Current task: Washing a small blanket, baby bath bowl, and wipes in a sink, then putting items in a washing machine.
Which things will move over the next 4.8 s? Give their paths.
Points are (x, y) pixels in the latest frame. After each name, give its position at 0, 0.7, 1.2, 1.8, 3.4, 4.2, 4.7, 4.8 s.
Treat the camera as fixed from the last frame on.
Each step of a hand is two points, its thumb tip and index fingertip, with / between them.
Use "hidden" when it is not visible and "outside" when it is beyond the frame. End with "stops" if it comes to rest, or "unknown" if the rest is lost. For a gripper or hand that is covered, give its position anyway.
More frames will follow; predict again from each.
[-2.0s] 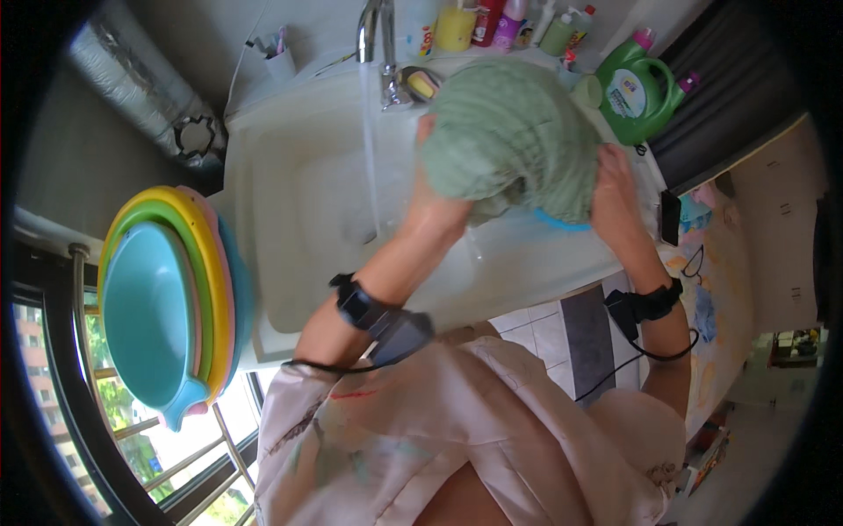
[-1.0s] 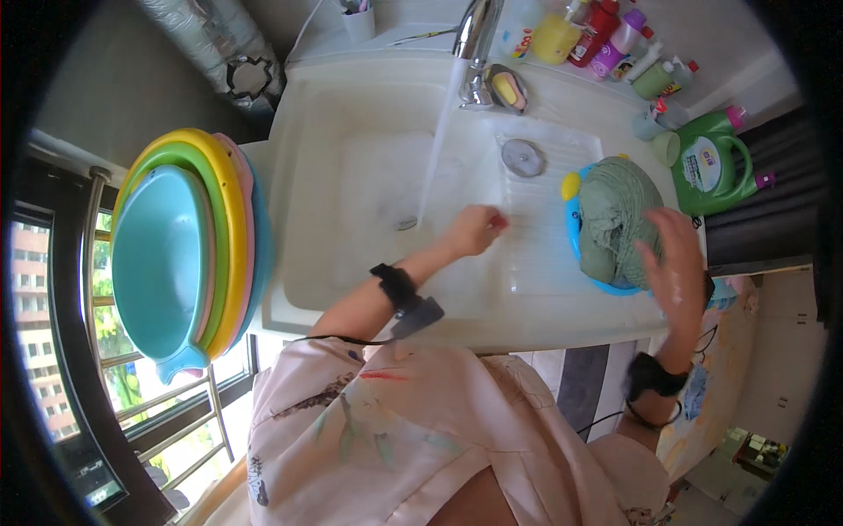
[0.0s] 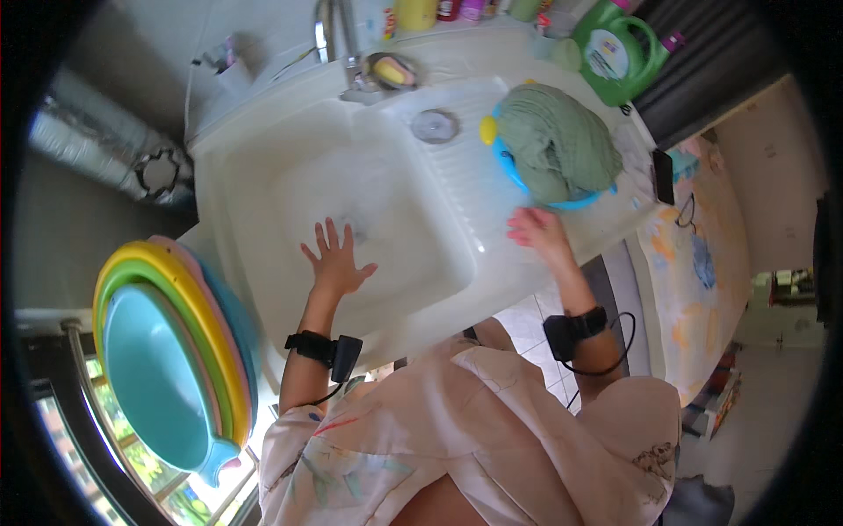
green blanket: (557, 142) (570, 153) (642, 248) (665, 308) hidden hidden hidden hidden
blue fish-shaped basin with yellow tab: (527, 171) (555, 186) (598, 263) (638, 302) hidden hidden hidden hidden
round washing machine door: hidden (561, 274) (561, 264) (560, 256) (491, 353) (494, 353) stops
left hand: (367, 259)/(346, 229) (449, 237)/(437, 234) (474, 247)/(459, 215) (598, 269)/(603, 254) (512, 413)/(511, 403) (510, 407)/(511, 404) stops
right hand: (517, 210)/(514, 213) (568, 190)/(570, 195) (637, 283)/(633, 281) (666, 337)/(658, 332) (535, 237)/(528, 229) (535, 216)/(526, 212) stops

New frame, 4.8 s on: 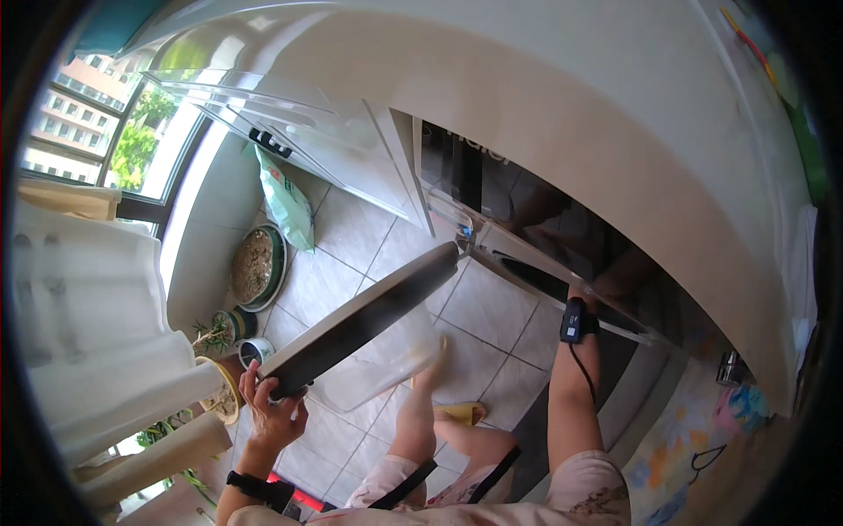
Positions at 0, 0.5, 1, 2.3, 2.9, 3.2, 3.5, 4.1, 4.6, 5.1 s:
blue fish-shaped basin with yellow tab: hidden (559, 279) (547, 311) (366, 378) (163, 216) (145, 142) (137, 55) hidden hidden outside
round washing machine door: (358, 326) (358, 327) (355, 366) (752, 455) (752, 455) (752, 455) (571, 320) (558, 310) (569, 307) (569, 307)
left hand: (296, 401)/(299, 398) (295, 401)/(300, 398) (293, 409)/(269, 390) (182, 403)/(229, 357) (70, 329)/(107, 279) (36, 280)/(83, 238) unknown
right hand: (601, 270)/(591, 258) (608, 265)/(597, 252) (605, 333)/(591, 324) unknown

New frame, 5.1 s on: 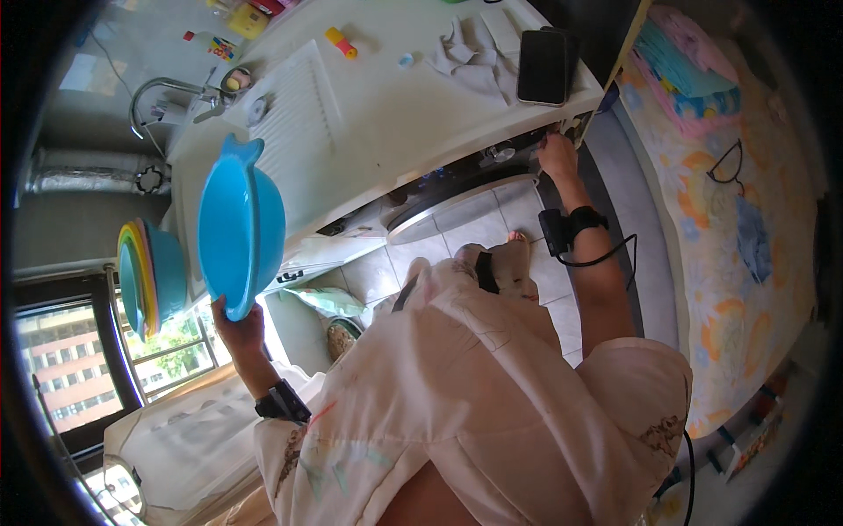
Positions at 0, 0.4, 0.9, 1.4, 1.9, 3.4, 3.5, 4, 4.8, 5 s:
right hand: (543, 144)/(546, 141) (528, 168)/(542, 145) (464, 230)/(444, 193) (458, 218)/(442, 188) (476, 199)/(499, 169) (464, 221)/(449, 186) (464, 221)/(452, 184) (465, 217)/(461, 181) (475, 221)/(478, 182) (524, 177)/(547, 150)

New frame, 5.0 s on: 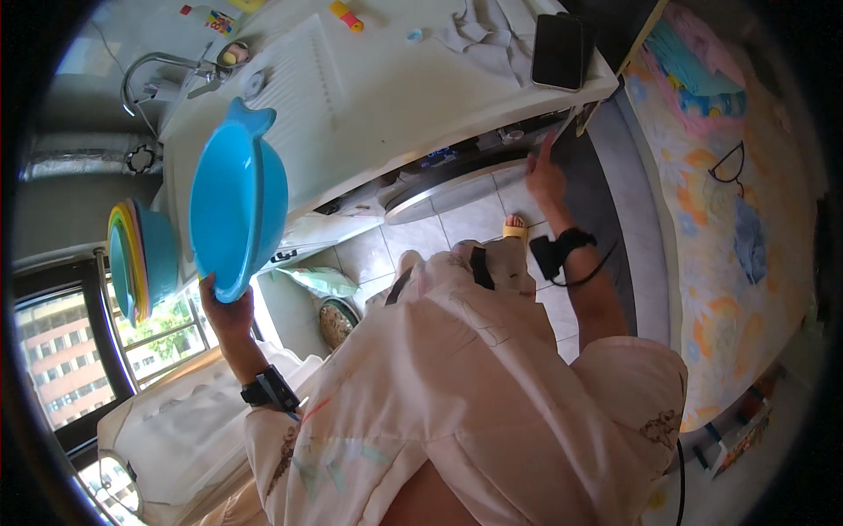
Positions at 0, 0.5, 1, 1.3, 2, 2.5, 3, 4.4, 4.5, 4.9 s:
blue fish-shaped basin with yellow tab: (238, 208) (243, 203) (228, 230) (228, 223) (206, 187) (204, 170) (195, 179) (188, 181) (190, 175) (203, 171)
yellow and orange brush: (346, 16) (346, 16) (346, 16) (353, 11) outside stops
white wiping cloth: (483, 39) (483, 39) (483, 39) (483, 39) (488, 34) (382, 111) (377, 113) (214, 265) (234, 246) (370, 106)
left hand: (208, 270)/(217, 266) (218, 263)/(226, 260) (214, 291)/(221, 272) (214, 283)/(221, 266) (188, 234)/(198, 229) (183, 216)/(192, 208) (175, 229)/(183, 218) (168, 222)/(176, 213) (169, 215)/(179, 205) (179, 212)/(190, 200)
right hand: (528, 160)/(553, 134) (531, 137)/(551, 115) (413, 82)/(422, 71) (372, 26)/(382, 13) (491, 51)/(500, 29) (367, 148)/(367, 110) (399, 146)/(379, 117) (221, 263)/(218, 263) (238, 250)/(237, 250) (352, 126)/(337, 113)

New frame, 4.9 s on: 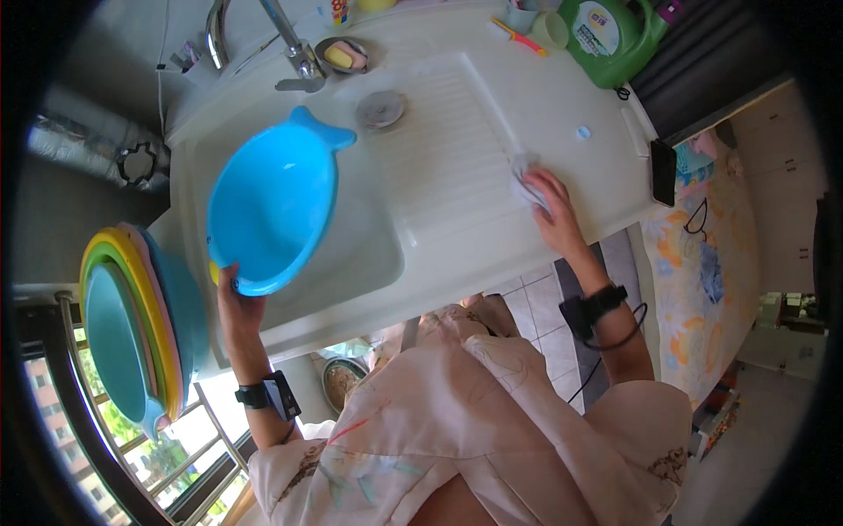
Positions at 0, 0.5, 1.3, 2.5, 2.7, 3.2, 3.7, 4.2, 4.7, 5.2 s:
blue fish-shaped basin with yellow tab: (273, 208) (265, 219) (270, 242) (269, 253) (262, 259) (259, 244) (277, 197) (277, 208) (314, 199) (307, 182)
chrome faucet handle: (298, 84) (298, 84) (298, 84) (298, 84) (298, 84) (281, 90) stops
white wiping cloth: (528, 184) (521, 139) (414, 45) (422, 83) stops
round metal drain stopper: (381, 109) (381, 109) (381, 109) (373, 109) (361, 119) (326, 193) hidden hidden hidden hidden
left hand: (231, 265)/(239, 247) (229, 281)/(235, 266) (244, 308)/(247, 297) (246, 321)/(247, 308) (244, 318)/(239, 311) (242, 279)/(244, 282) (263, 227)/(267, 233) (255, 237)/(262, 245) (267, 153)/(259, 155) (270, 145)/(262, 146)
right hand: (533, 205)/(524, 189) (521, 173)/(524, 144) (408, 62)/(407, 45) (391, 117)/(398, 96) (373, 126)/(378, 108) (299, 106)/(280, 83) (292, 119)/(290, 115) (302, 198)/(307, 194) (307, 175)/(310, 176) (288, 136)/(291, 147)

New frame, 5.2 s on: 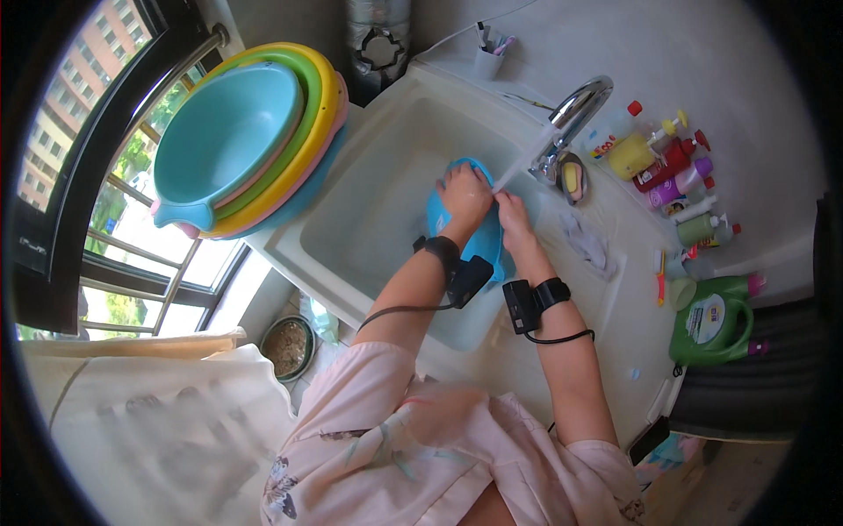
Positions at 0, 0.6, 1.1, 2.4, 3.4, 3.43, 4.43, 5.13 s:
blue fish-shaped basin with yellow tab: (469, 224) (465, 221) (429, 219) (466, 157) (473, 216) (474, 216) (449, 191) (431, 226)
left hand: (478, 173)/(470, 165) (451, 163)/(435, 167) (392, 217)/(390, 207) (450, 203)/(456, 199) (438, 186)/(429, 185) (444, 186)/(435, 182) (414, 195)/(412, 180) (396, 218)/(393, 221)
right hand: (496, 185)/(485, 190) (485, 197)/(479, 203) (481, 233)/(490, 221) (488, 168)/(496, 164) (504, 206)/(505, 203) (504, 206)/(505, 204) (477, 245)/(489, 225) (464, 232)/(484, 202)

